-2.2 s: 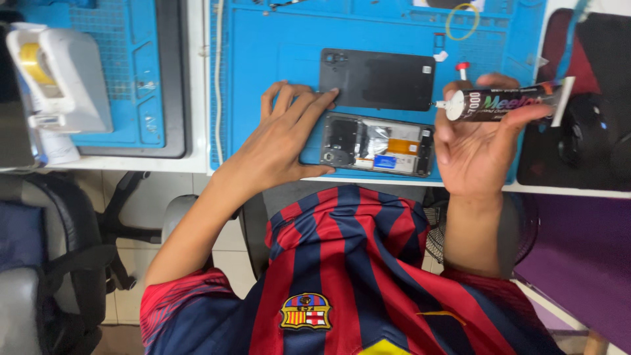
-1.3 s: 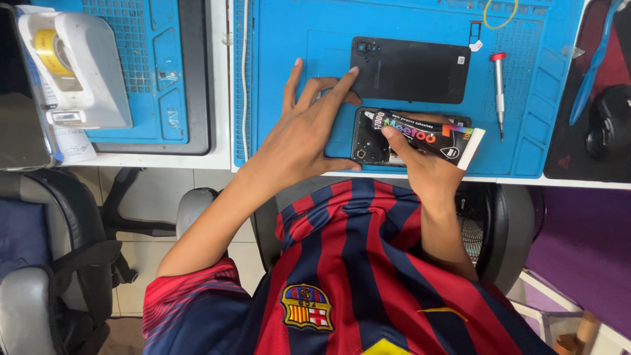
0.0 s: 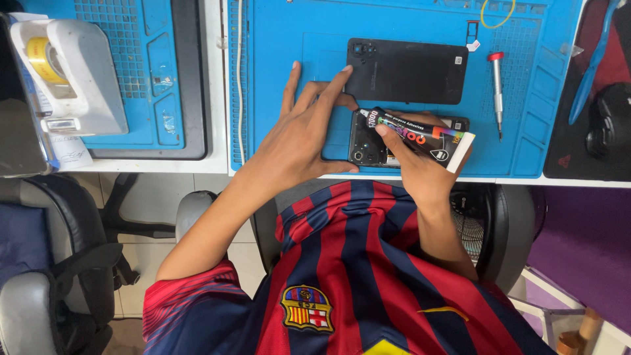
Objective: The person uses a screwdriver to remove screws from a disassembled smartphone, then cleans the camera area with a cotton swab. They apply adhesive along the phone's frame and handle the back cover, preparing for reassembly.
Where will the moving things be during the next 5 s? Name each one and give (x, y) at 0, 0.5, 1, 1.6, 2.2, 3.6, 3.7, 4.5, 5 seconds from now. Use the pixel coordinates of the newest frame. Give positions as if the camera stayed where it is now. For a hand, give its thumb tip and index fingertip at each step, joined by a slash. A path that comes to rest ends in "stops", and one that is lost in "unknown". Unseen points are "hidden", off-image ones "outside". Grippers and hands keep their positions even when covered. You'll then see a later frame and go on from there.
black adhesive tube: (417, 135) (422, 137) (427, 139) (433, 140) (440, 140) (439, 139) (438, 139) (445, 142) (449, 143)
right hand: (380, 128)/(392, 120) (387, 127)/(398, 122) (390, 126)/(401, 122) (396, 128)/(408, 124) (404, 128)/(416, 125) (402, 130)/(416, 120) (403, 129)/(416, 119) (411, 130)/(424, 123) (413, 129)/(427, 126)

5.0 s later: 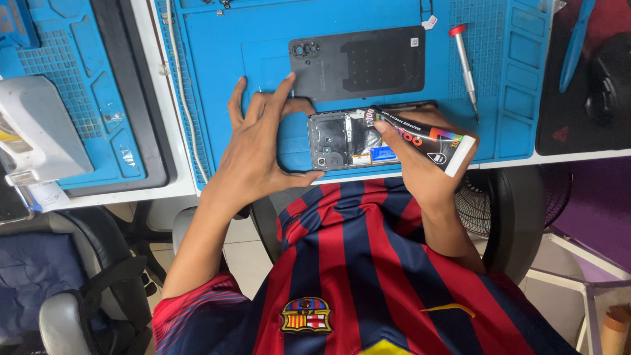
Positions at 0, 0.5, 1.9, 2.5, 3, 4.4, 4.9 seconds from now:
black adhesive tube: (419, 136) (429, 137) (447, 137) (460, 135) (453, 139) (469, 141) (476, 142)
right hand: (379, 125)/(393, 120) (389, 127)/(416, 119) (408, 122)/(425, 117) (421, 119)/(436, 115) (414, 123)/(429, 119) (433, 122)/(449, 121) (440, 122)/(457, 123)

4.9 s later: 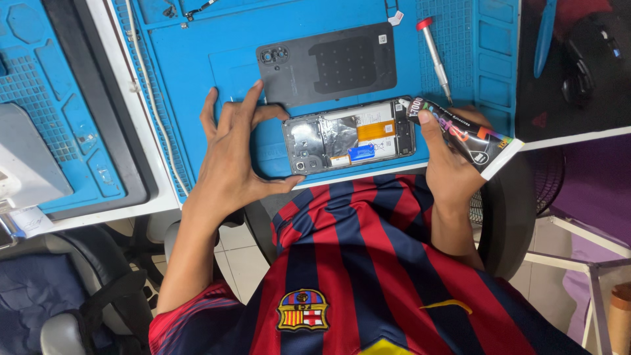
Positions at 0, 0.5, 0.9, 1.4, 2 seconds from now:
black adhesive tube: (463, 133) (470, 136) (473, 139) (468, 149) (463, 163)
right hand: (425, 115)/(443, 115) (432, 116)/(449, 117) (437, 116)/(453, 120) (434, 122)/(448, 127) (431, 133)/(445, 135)

